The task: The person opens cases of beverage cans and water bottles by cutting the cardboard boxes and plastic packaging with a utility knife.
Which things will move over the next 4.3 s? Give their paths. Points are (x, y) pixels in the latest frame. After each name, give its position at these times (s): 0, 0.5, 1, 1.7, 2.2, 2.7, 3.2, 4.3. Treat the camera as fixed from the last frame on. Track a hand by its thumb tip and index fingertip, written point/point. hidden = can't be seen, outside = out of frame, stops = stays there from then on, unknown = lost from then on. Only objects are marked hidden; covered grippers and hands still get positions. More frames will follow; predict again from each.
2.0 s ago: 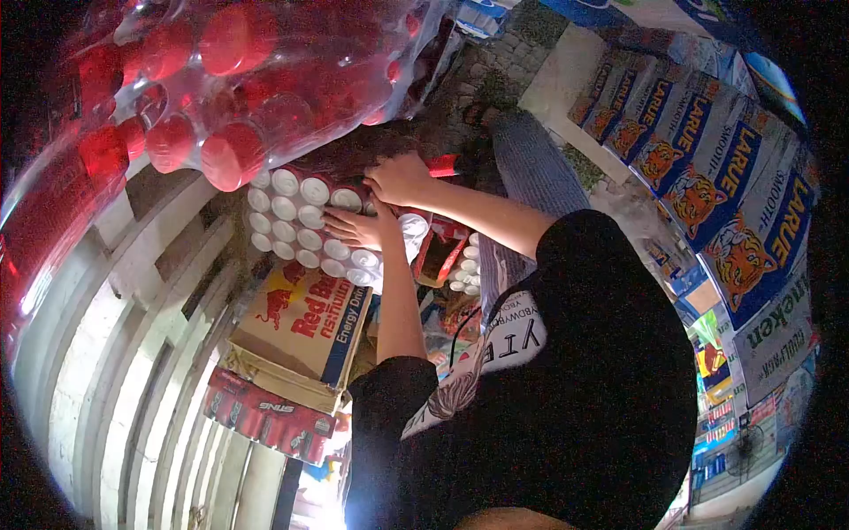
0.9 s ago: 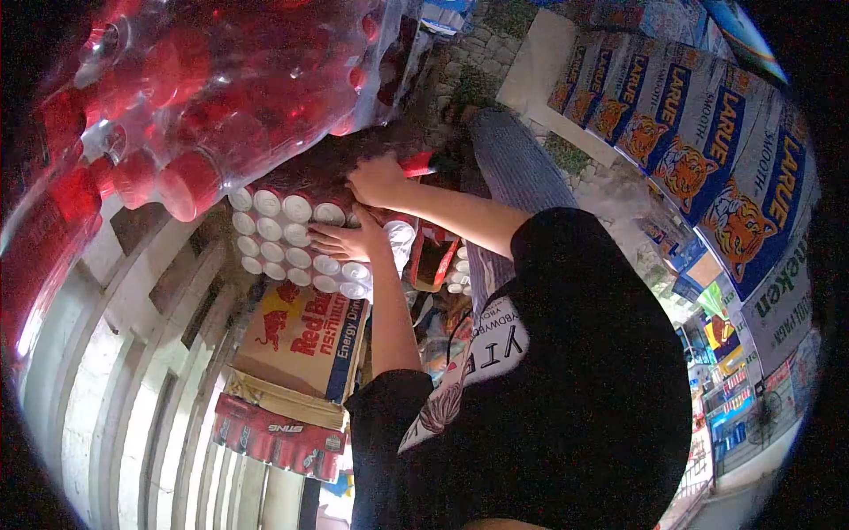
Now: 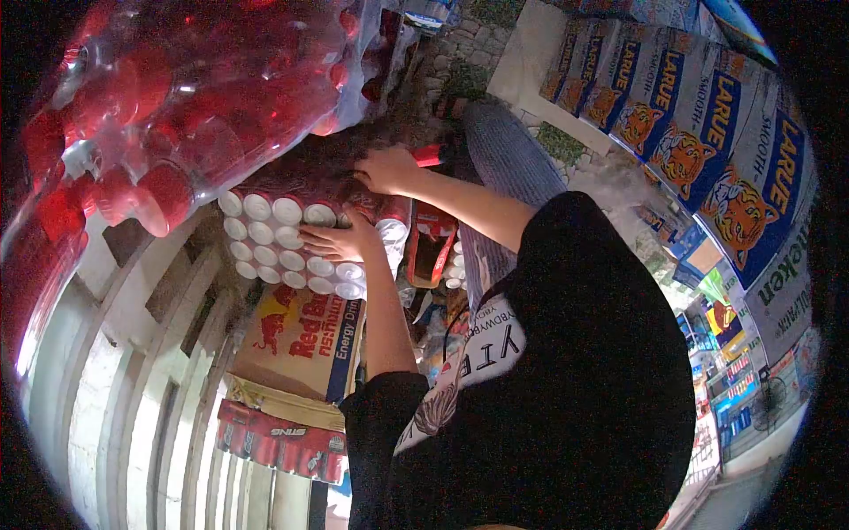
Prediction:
red utility knife: (422, 156) (400, 152) (405, 157) (404, 149) (400, 150) (400, 152) (398, 154) (427, 238)
left hand: (347, 203)/(301, 229) (347, 204)/(301, 229) (345, 204)/(302, 230) (346, 204)/(302, 229) (345, 202)/(301, 229) (346, 204)/(302, 228) (347, 204)/(301, 230) (407, 276)/(373, 285)
right hand: (364, 178)/(370, 172) (346, 181)/(354, 175) (346, 178)/(358, 174) (349, 174)/(357, 170) (350, 173)/(359, 170) (351, 169)/(356, 166) (347, 168)/(358, 163) (381, 243)/(387, 234)

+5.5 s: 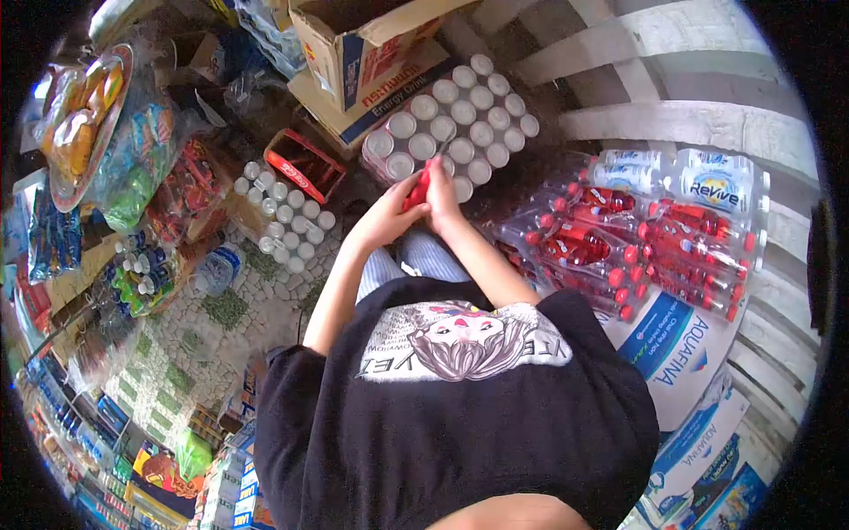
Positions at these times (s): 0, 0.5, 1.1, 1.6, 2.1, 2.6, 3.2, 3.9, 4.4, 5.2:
red utility knife: (421, 189) (433, 101) (419, 93) (405, 101) (407, 76) (432, 49) (431, 52) (428, 54) (424, 58) (399, 83)
left hand: (428, 212)/(419, 175) (426, 102)/(421, 91) (431, 100)/(412, 88) (398, 102)/(398, 93) (422, 91)/(421, 84) (422, 82)/(423, 78) (420, 82)/(422, 77) (422, 83)/(421, 76) (416, 86)/(416, 77) (415, 77)/(417, 76)
right hand: (437, 158)/(422, 166) (438, 141)/(466, 126) (436, 143)/(445, 125) stops

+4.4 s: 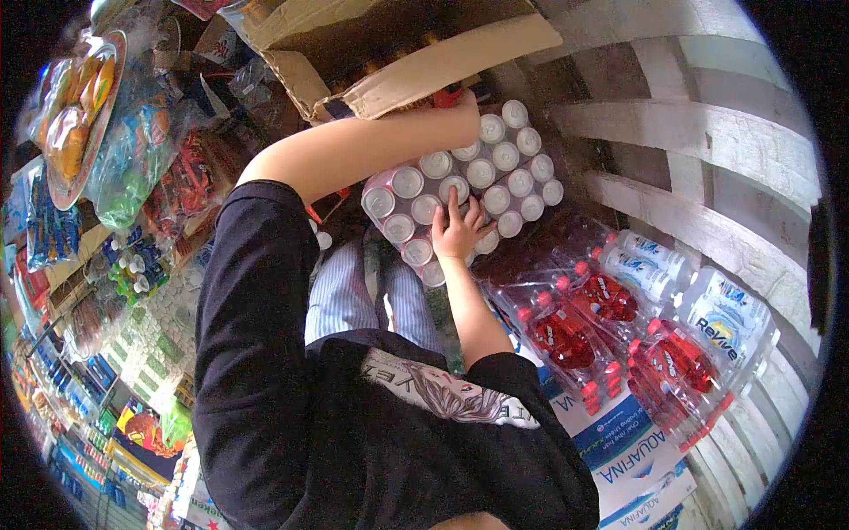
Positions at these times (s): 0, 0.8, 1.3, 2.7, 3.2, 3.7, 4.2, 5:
red utility knife: (447, 98) (417, 110) (404, 115) (322, 253) (319, 305) (326, 334) (320, 346) (319, 359)
clear plastic wrap of the can case: (464, 184) (464, 184) (464, 184) (464, 184) (466, 233) (451, 252) (463, 249) (447, 265)
left hand: (431, 133)/(434, 120) (438, 100)/(441, 97) (426, 119)/(424, 115) (328, 267)/(318, 253) (324, 317)/(316, 305) (332, 345)/(323, 338) (328, 355)/(321, 348) (325, 367)/(317, 357)

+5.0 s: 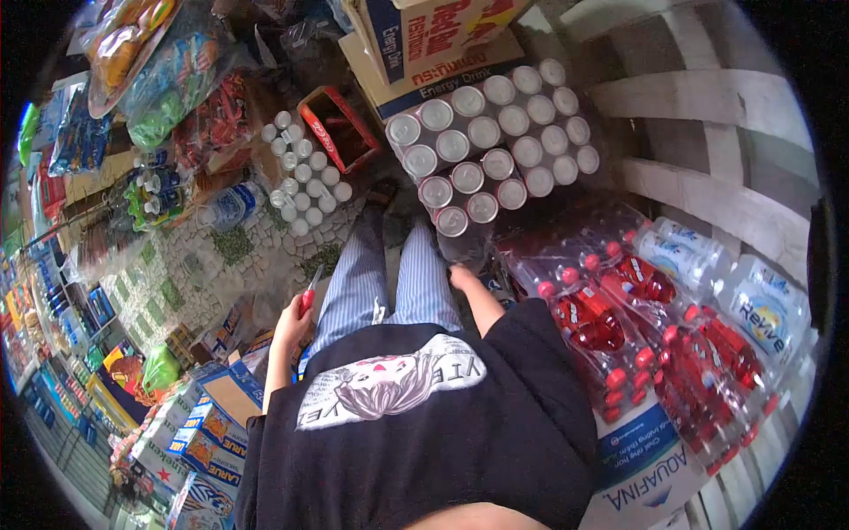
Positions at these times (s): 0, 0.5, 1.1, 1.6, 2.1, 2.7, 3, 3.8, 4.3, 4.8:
red utility knife: (306, 299) (394, 205) (507, 282) (483, 289) (482, 302) (478, 291) (469, 286) (485, 213) (452, 166) (452, 168)
clear plastic wrap of the can case: (468, 241) (491, 146) (491, 146) (435, 122) (392, 116) (410, 137) (384, 136) (493, 140) (493, 140) (534, 143)
left hand: (311, 309)/(305, 297) (391, 234)/(397, 208) (440, 171)/(445, 133) (398, 110)/(405, 106) (348, 107)/(356, 111) (376, 115)/(368, 112) (353, 160)/(349, 150) (314, 175)/(319, 173) (354, 215)/(359, 211) (297, 243)/(299, 242)
right hand: (453, 269)/(452, 265) (395, 273)/(404, 233) (482, 295)/(485, 292) (460, 299)/(464, 297) (458, 310)/(462, 311) (456, 303)/(459, 304) (449, 297)/(454, 297) (457, 229)/(478, 225) (472, 160)/(514, 150) (541, 162)/(552, 150)

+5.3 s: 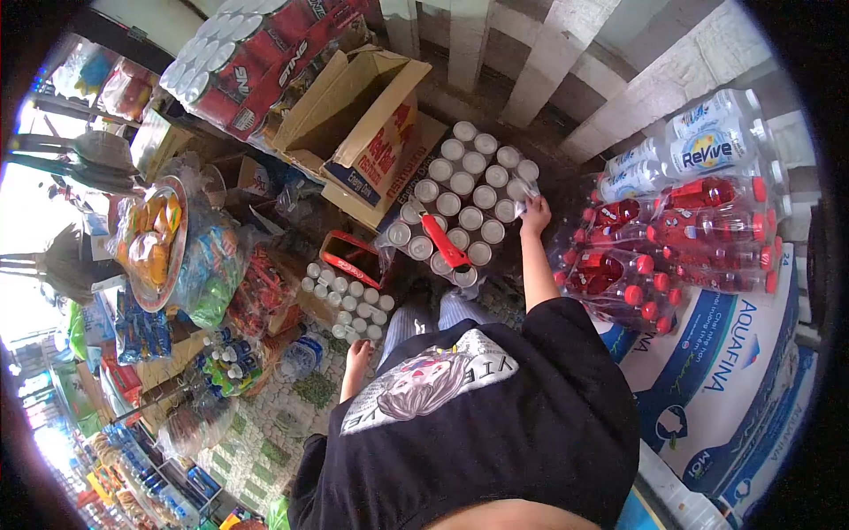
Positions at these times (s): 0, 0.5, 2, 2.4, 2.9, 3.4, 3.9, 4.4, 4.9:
clear plastic wrap of the can case: (515, 196) (532, 190) (532, 203) (506, 232) (529, 203) (478, 182) (482, 174) (476, 157) (474, 191)
left hand: (366, 341)/(369, 340) (366, 346)/(367, 346) (394, 374)/(397, 375) (396, 364)/(399, 365) (394, 368)/(398, 370) (385, 335)/(388, 334) (391, 248)/(381, 244) (396, 223)/(387, 220) (397, 224)/(387, 220)
right hand: (535, 196)/(530, 197) (552, 209)/(547, 198) (540, 172)/(542, 170) (516, 202)/(517, 200) (546, 167)/(543, 169) (475, 171)/(486, 176) (476, 165)/(484, 171) (458, 126)/(466, 124) (456, 103)/(458, 101)

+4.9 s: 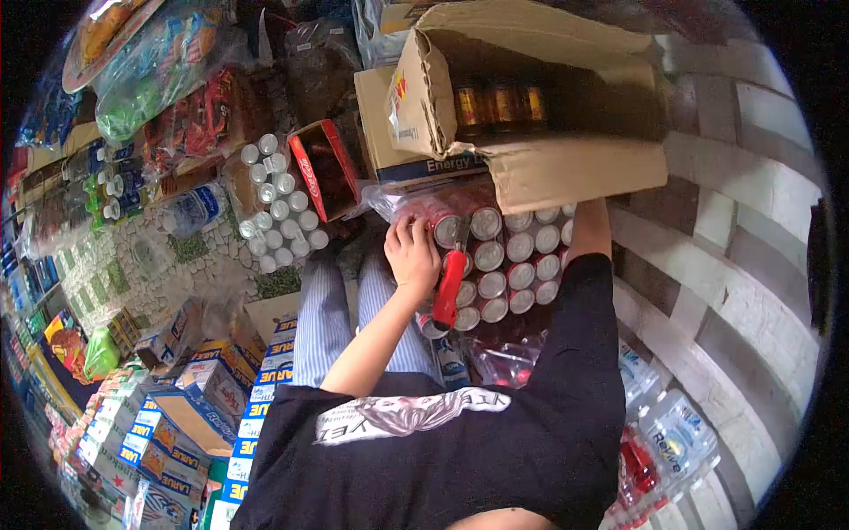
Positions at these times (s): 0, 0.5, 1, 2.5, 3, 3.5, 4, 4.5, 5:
red utility knife: (451, 282) (451, 282) (451, 278) (446, 317) (463, 297) (491, 299) (490, 307) (484, 315) (329, 358)
clear plastic wrap of the can case: (491, 205) (490, 198) (475, 229) stops
left hand: (427, 233)/(421, 219) (427, 236)/(421, 221) (426, 233)/(419, 221) (259, 291)/(261, 286) (252, 296)/(253, 296) (303, 329)/(298, 322) unknown
right hand: (578, 148)/(579, 144) (584, 161)/(588, 155) (447, 274)/(470, 258) (439, 325)/(453, 309) (459, 301)/(474, 288) (487, 303)/(490, 296) (492, 309)/(492, 296) (480, 311)/(489, 306) (306, 364)/(317, 365)

